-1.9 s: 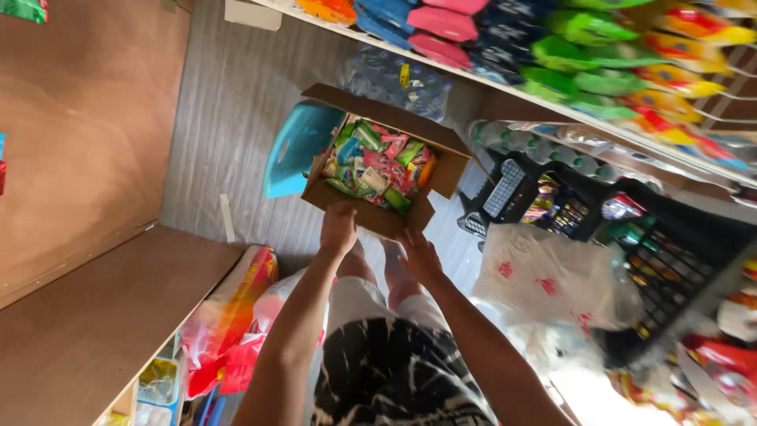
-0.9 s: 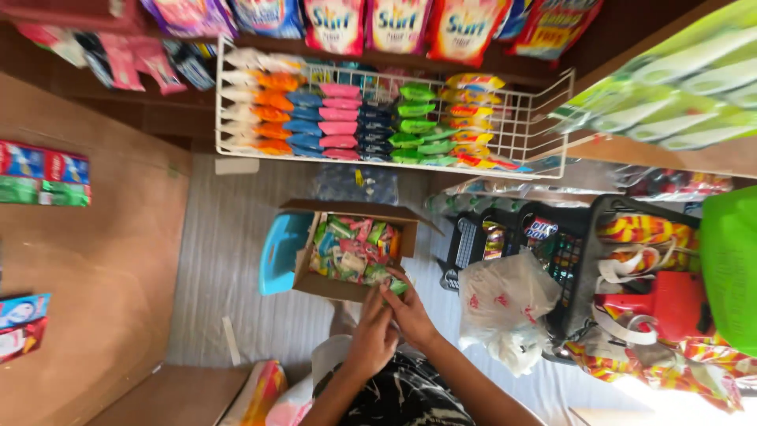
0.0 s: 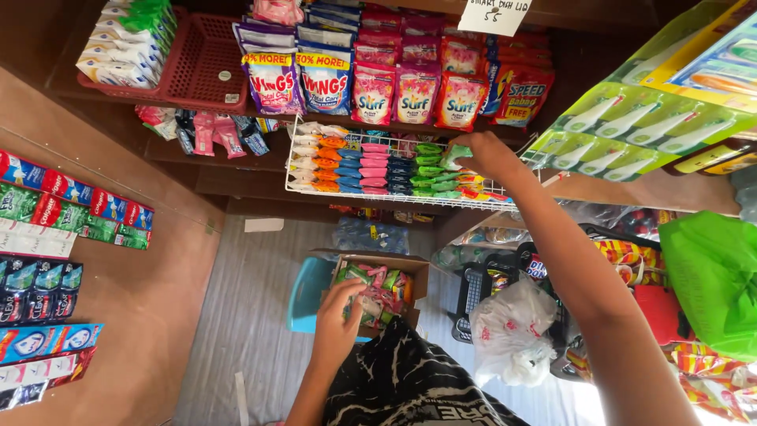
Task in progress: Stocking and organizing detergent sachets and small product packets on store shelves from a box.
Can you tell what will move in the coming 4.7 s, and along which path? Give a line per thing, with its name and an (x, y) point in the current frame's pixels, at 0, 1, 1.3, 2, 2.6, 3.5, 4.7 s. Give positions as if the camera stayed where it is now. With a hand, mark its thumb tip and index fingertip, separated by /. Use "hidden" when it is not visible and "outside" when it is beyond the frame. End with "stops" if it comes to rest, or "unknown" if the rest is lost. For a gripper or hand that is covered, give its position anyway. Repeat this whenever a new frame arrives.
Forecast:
left hand: (360, 298)/(363, 285) (358, 313)/(359, 299) (345, 315)/(344, 304) (406, 264)/(404, 254) (367, 316)/(365, 308) (339, 321)/(337, 312) (344, 319)/(342, 309)
right hand: (457, 163)/(452, 143) (449, 168)/(446, 158) (436, 202)/(433, 197) (455, 224)/(455, 221) (446, 143)/(442, 137) (468, 139)/(468, 135) (410, 153)/(407, 141)

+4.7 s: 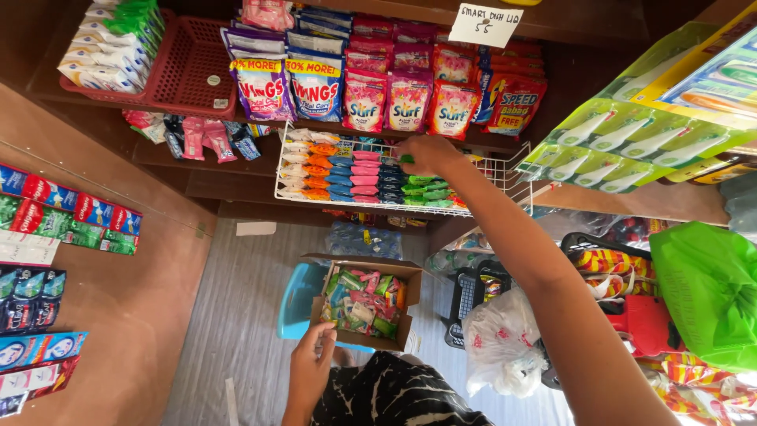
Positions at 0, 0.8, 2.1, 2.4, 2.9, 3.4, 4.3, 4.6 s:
light green soap sachet: (351, 280) (351, 280) (351, 280) (357, 287) (369, 301) (385, 315) (390, 277) (433, 170)
left hand: (333, 334)/(330, 324) (321, 341)/(319, 328) (358, 292)/(358, 282) (359, 284)/(357, 273) (367, 306)/(361, 292) (363, 301)/(372, 313) (365, 270)/(373, 271) (347, 285)/(361, 298)
right hand: (402, 164)/(398, 152) (406, 156)/(404, 150) (397, 341)/(393, 333) (407, 356)/(401, 349) (400, 344)/(395, 335) (389, 305)/(382, 294) (412, 260)/(395, 263) (456, 171)/(454, 161)

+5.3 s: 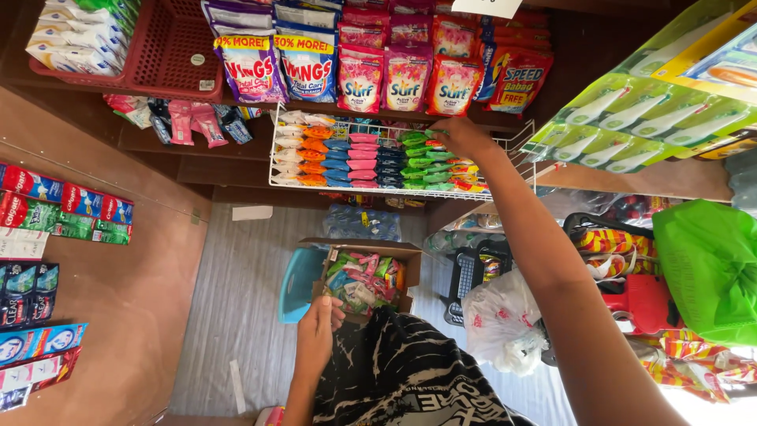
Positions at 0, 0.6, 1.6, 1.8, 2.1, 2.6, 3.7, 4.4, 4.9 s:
bright green sachet: hidden hidden (336, 254) (336, 254) (334, 263) (330, 280) (422, 127) (422, 137) (423, 138)
left hand: (324, 300)/(340, 306) (322, 298)/(327, 302) (335, 321)/(324, 304) (333, 323)/(320, 307) (333, 319)/(318, 303) (325, 312)/(312, 303) (421, 134)/(422, 111) (424, 144)/(422, 126) (426, 139)/(421, 120)
right hand: (434, 136)/(430, 129) (432, 156)/(428, 143) (355, 295)/(351, 289) (342, 278)/(341, 268) (344, 268)/(347, 266) (346, 299)/(348, 293) (457, 293)/(458, 273) (446, 294)/(443, 276) (449, 298)/(446, 284)

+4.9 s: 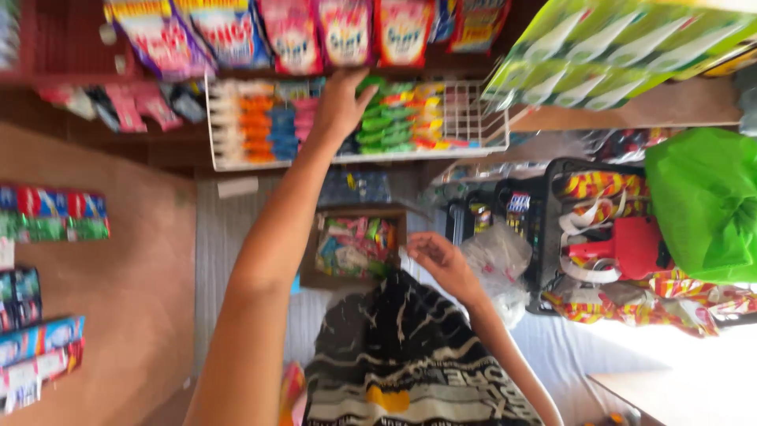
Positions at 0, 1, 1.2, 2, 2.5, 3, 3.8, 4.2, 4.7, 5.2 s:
white Safeguard soap sachet: hidden hidden hidden hidden hidden (320, 270) (395, 265) (465, 233) (496, 148) (489, 138)
left hand: (375, 87)/(367, 66) (317, 295)/(301, 277) (322, 289)/(305, 270) (334, 299)/(319, 280) (334, 301)/(319, 284) (311, 281)/(303, 274) (369, 249)/(392, 243) (451, 178)/(449, 163) (459, 154)/(455, 155) (461, 161)/(461, 152)
right hand: (414, 255)/(411, 241) (356, 282)/(356, 279) (350, 277)/(350, 271) (331, 254)/(332, 239) (343, 259)/(340, 248) (322, 263)/(323, 257) (401, 272)/(397, 255) (472, 250)/(483, 230) (508, 162)/(518, 143) (502, 146)/(510, 129)

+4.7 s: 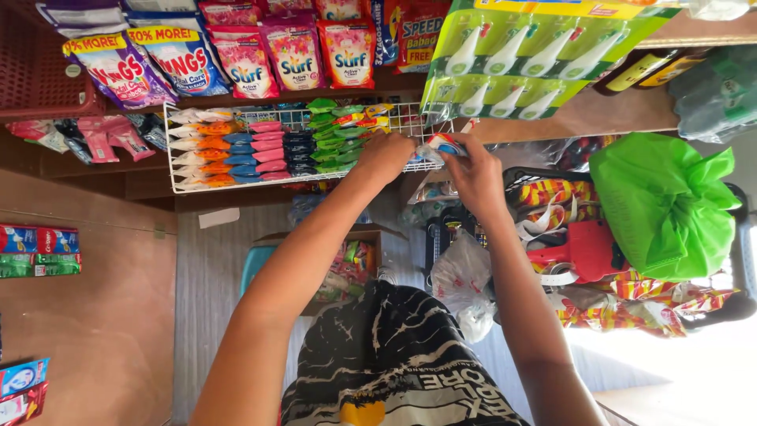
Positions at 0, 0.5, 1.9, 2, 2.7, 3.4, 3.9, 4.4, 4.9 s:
white Safeguard soap sachet: (440, 147) (434, 140) (419, 151) (411, 147) stops
white Safeguard soap sachet: hidden hidden hidden hidden hidden (317, 275) (287, 275) (299, 273) (365, 258)
left hand: (409, 155)/(407, 157) (408, 160)/(409, 152) (361, 203)/(355, 193) (337, 226)/(332, 220) (287, 307)/(271, 290) (293, 303)/(275, 290) (281, 293)/(269, 289) (272, 275)/(289, 274) (357, 263)/(359, 252)
right hand: (444, 155)/(451, 138) (439, 142)/(444, 127) (414, 162)/(417, 140) (419, 176)/(424, 150) (326, 304)/(325, 299) (313, 290)/(319, 275) (303, 276)/(305, 277) (323, 280)/(320, 284) (353, 279)/(359, 230)

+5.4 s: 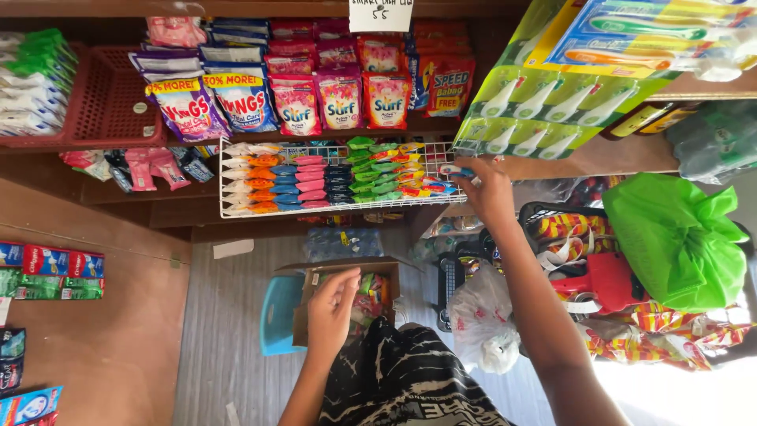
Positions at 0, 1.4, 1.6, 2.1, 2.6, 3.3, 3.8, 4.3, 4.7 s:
white Safeguard soap sachet: (455, 170) (434, 175) stops
white Safeguard soap sachet: hidden hidden hidden hidden hidden hidden (314, 332) (351, 332) (373, 321)
left hand: (357, 283)/(360, 272) (285, 292)/(287, 293) (288, 313)/(287, 328) (308, 335)/(290, 315) (314, 336)/(303, 323) (316, 336)/(304, 324) (306, 330)/(300, 324) (327, 333)/(323, 319) (363, 312)/(362, 303)
right hand: (456, 176)/(461, 159) (417, 242)/(419, 243) (385, 290)/(386, 294) (335, 339)/(333, 334) (327, 322)/(322, 307) (319, 316)/(316, 300) (328, 343)/(324, 328) (358, 338)/(354, 325) (375, 330)/(371, 314)

